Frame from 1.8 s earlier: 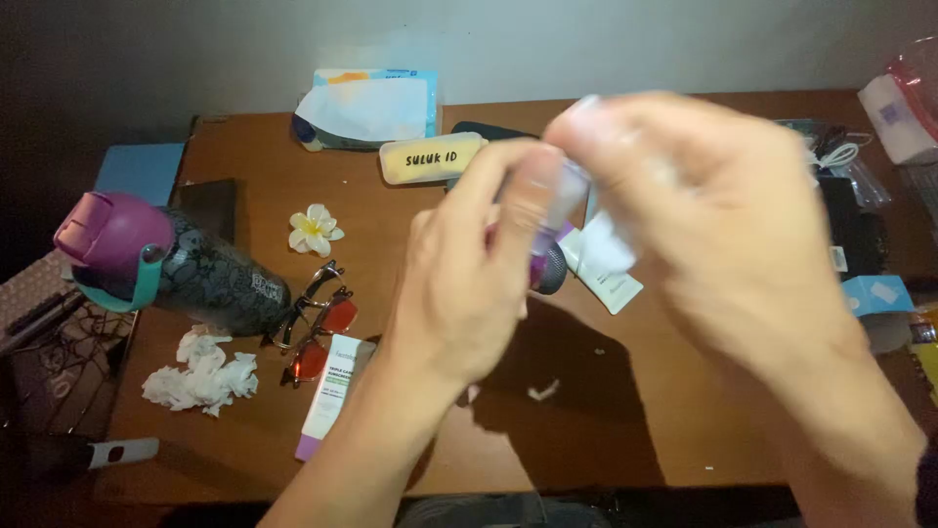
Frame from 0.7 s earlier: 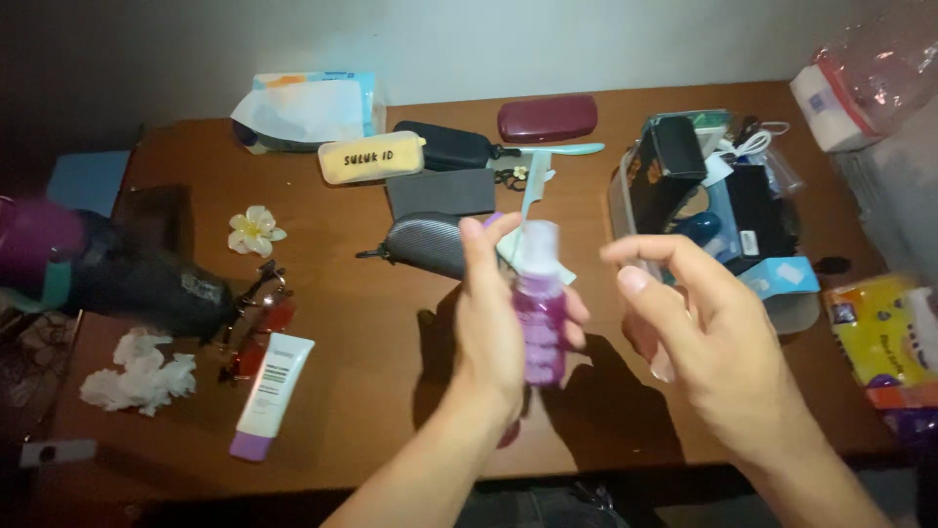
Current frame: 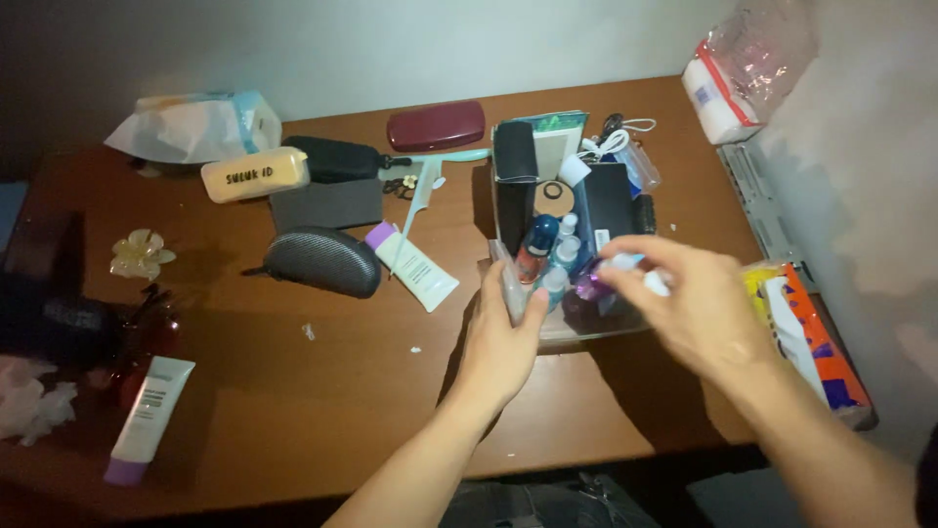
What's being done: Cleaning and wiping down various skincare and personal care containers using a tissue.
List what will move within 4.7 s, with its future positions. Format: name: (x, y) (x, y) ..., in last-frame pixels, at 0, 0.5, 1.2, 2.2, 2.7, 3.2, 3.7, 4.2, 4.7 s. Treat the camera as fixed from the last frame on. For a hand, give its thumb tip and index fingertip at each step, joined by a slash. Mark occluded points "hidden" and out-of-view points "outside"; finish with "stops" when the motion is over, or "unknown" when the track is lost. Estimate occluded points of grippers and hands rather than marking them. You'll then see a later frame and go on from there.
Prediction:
small purple spray bottle: (598, 279) (579, 288) stops
small crumpled white tissue: (657, 280) (664, 279) (675, 278) (542, 310) (408, 336) (339, 327) (256, 160) (283, 131) (139, 158)
light blue rat-tail comb: (419, 198) (419, 198) (419, 198) (477, 193) (361, 237) (302, 260) (315, 277) (245, 225) (280, 226)
left hand: (540, 293)/(497, 261) (558, 294)/(507, 253) (455, 300)/(443, 283) (432, 317)/(447, 307) (229, 242)/(337, 228) (235, 241)/(283, 241) (252, 245)/(280, 261) (131, 203)/(177, 219) (188, 208)/(216, 200)
right hand: (606, 272)/(611, 252) (593, 289)/(588, 270) (636, 263)/(632, 231) (525, 263)/(499, 269) (343, 273)/(357, 333) (348, 283)/(303, 295) (259, 164)/(271, 134) (287, 145)/(289, 138) (168, 195)/(163, 199)

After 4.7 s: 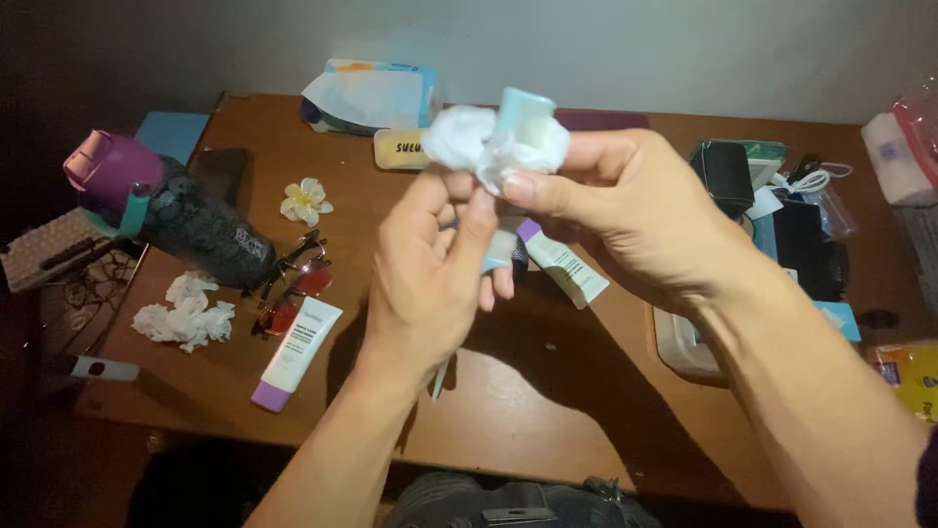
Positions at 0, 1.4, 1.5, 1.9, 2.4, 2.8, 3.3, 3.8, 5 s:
small crumpled white tissue: (491, 144) (491, 163) (470, 195) (462, 282) (681, 356) (915, 322) (904, 154) (794, 172) outside
light blue rat-tail comb: (498, 220) (443, 165) (436, 166) (387, 179) (598, 268) (835, 291) (825, 160) (757, 172) (794, 167)
left hand: (493, 195)/(504, 190) (402, 134)/(446, 109) (394, 128)/(438, 117) (311, 131)/(400, 170) (573, 235)/(595, 296) (759, 311)/(736, 312) (714, 335)/(657, 278) (727, 341)/(669, 279) (573, 179)/(574, 158)
right hand: (516, 184)/(484, 184) (482, 194)/(481, 209) (465, 231)/(456, 219) (475, 317)/(460, 290) (692, 312)/(659, 307) (886, 282)/(861, 311) (865, 136)/(865, 147) (752, 179)/(768, 171) outside/(912, 371)

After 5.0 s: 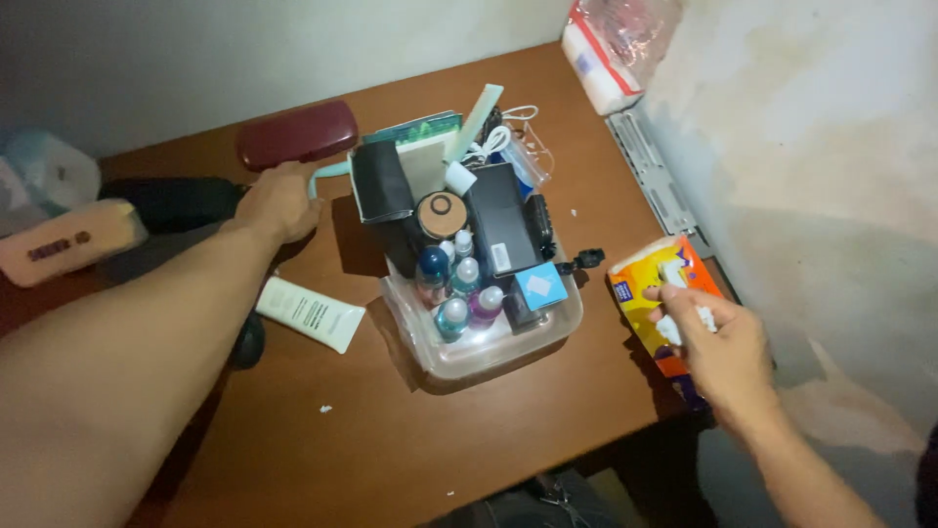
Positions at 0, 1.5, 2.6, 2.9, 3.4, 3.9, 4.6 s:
small crumpled white tissue: (683, 315) (297, 387) (65, 380) outside (202, 376) (179, 402) (50, 408)
wide mint-green comb with handle: (315, 176) (201, 389) (85, 488) outside (31, 441) outside outside
left hand: (320, 202)/(315, 176) (111, 440)/(116, 432) outside outside outside/(68, 524) outside/(41, 484) outside
right hand: (670, 292)/(651, 300) (247, 348)/(254, 353) (114, 412)/(55, 357) outside (220, 388)/(200, 352) (170, 416)/(188, 372) (103, 462)/(33, 387)

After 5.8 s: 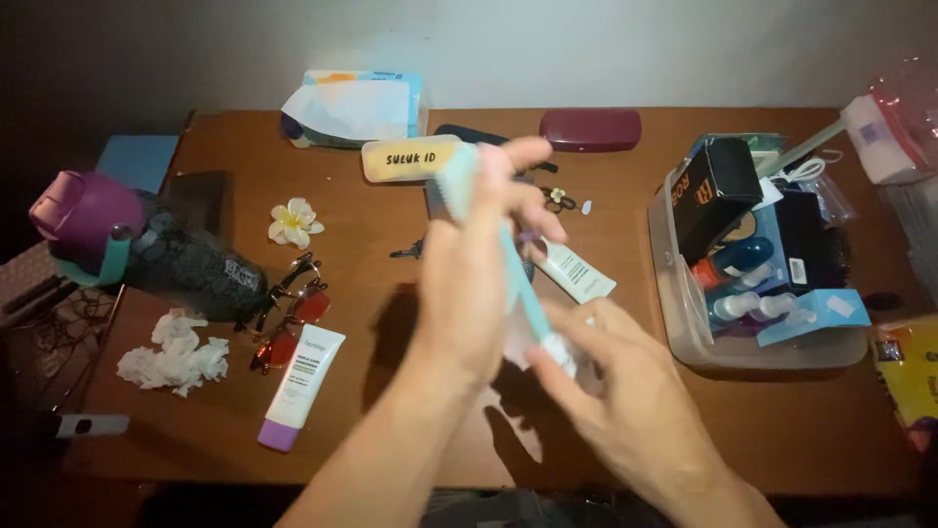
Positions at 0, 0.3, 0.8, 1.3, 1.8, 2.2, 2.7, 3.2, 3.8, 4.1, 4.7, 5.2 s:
small crumpled white tissue: (539, 346) (536, 182) (605, 262) (437, 219) (605, 335) (799, 422) outside (895, 81) (827, 121) (886, 102) (753, 388) (597, 402)
wide mint-green comb with handle: (495, 242) (483, 203) (436, 209) (435, 246) (544, 274) (740, 198) outside (833, 86) (769, 138) (773, 156) stops
left hand: (498, 161)/(548, 160) (392, 99)/(501, 74) (311, 107)/(390, 80) (314, 152)/(441, 129) (395, 93)/(464, 159) (671, 59)/(705, 110) outside (757, 195)/(721, 138) (768, 189)/(729, 135) (759, 197)/(720, 141) (595, 319)/(590, 310) (542, 361)/(538, 360)
right hand: (557, 347)/(550, 299) (567, 255)/(550, 165) (642, 279)/(625, 238) (477, 293)/(453, 228) (567, 336)/(569, 299) (779, 359)/(798, 404) outside (847, 68)/(865, 44) (780, 143)/(776, 101) (823, 127)/(834, 66) (703, 366)/(708, 403) (597, 395)/(579, 397)

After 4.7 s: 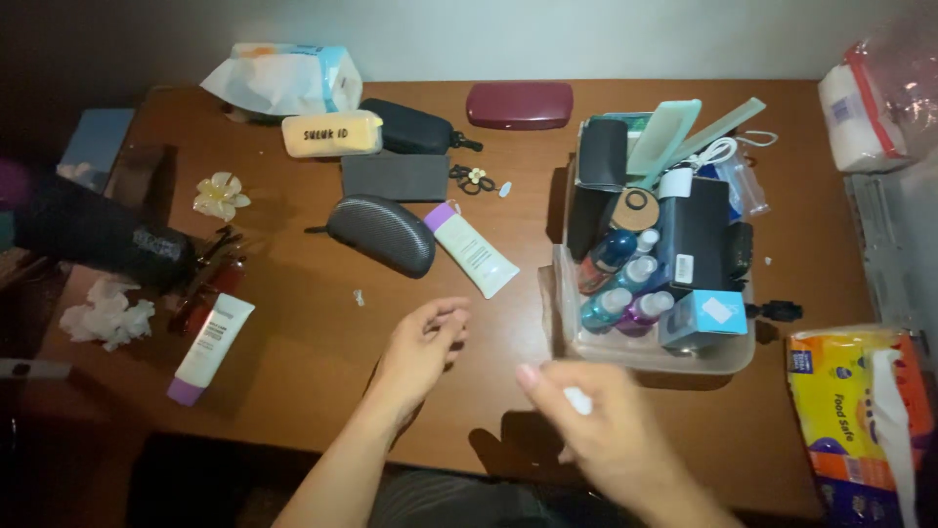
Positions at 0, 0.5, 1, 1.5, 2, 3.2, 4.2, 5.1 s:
small crumpled white tissue: (577, 399) (479, 395) (362, 354) (353, 375) (134, 336) hidden hidden hidden
wad of crumpled used tissues: (107, 315) (107, 315) (107, 315) (107, 315) (107, 315) (88, 351) hidden (465, 371)
left hand: (461, 314)/(470, 304) (411, 351)/(422, 349) (194, 351)/(196, 345) (253, 383)/(260, 363) (106, 332)/(124, 332) (38, 328)/(63, 331) (299, 288)/(378, 240) (444, 292)/(464, 346)
right hand: (522, 373)/(529, 410) (476, 389)/(463, 389) (387, 354)/(392, 319) (356, 378)/(360, 361) (292, 377)/(292, 340) (303, 367)/(303, 387) (395, 273)/(381, 337) (619, 368)/(604, 322)

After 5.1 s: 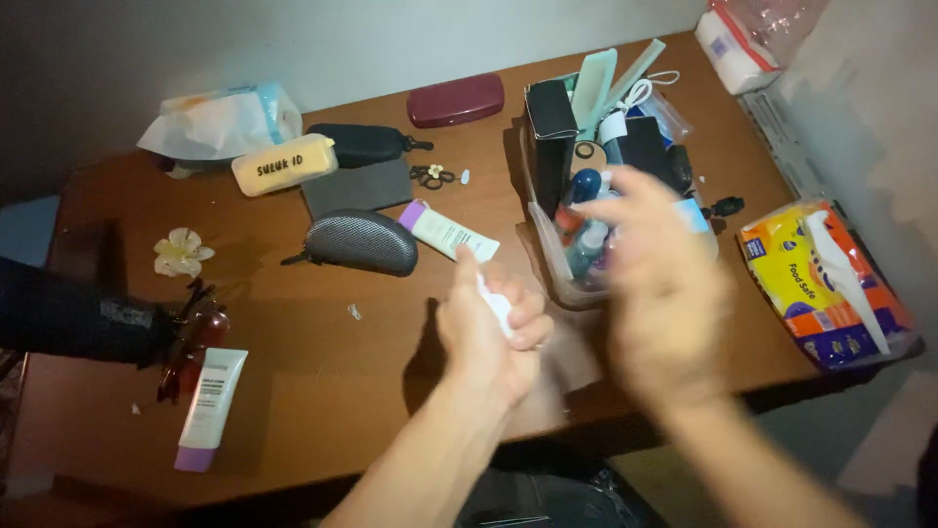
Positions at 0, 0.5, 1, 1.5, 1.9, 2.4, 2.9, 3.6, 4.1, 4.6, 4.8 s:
wad of crumpled used tissues: (495, 307) (470, 306) (487, 290) (370, 270) (274, 253) (150, 232) (155, 239) (130, 234) (144, 228) (134, 225) (123, 218)
large white tissue sheet: (841, 276) (871, 262) (712, 265) (266, 274) (22, 271) (20, 263) (63, 256) (55, 250) (76, 243) (47, 232) (5, 220)
clump of crumpled white tissues: hidden hidden hidden hidden hidden outside (8, 269) (103, 276) (93, 270) outside outside
left hand: (457, 246)/(490, 284) (446, 250)/(467, 294) (445, 229)/(476, 264) (280, 248)/(335, 238) (199, 265)/(195, 235) outside (11, 277)/(14, 269) (118, 298)/(77, 302) (104, 283)/(90, 277) outside outside
right hand: (638, 234)/(613, 209) (896, 261)/(900, 265) unknown

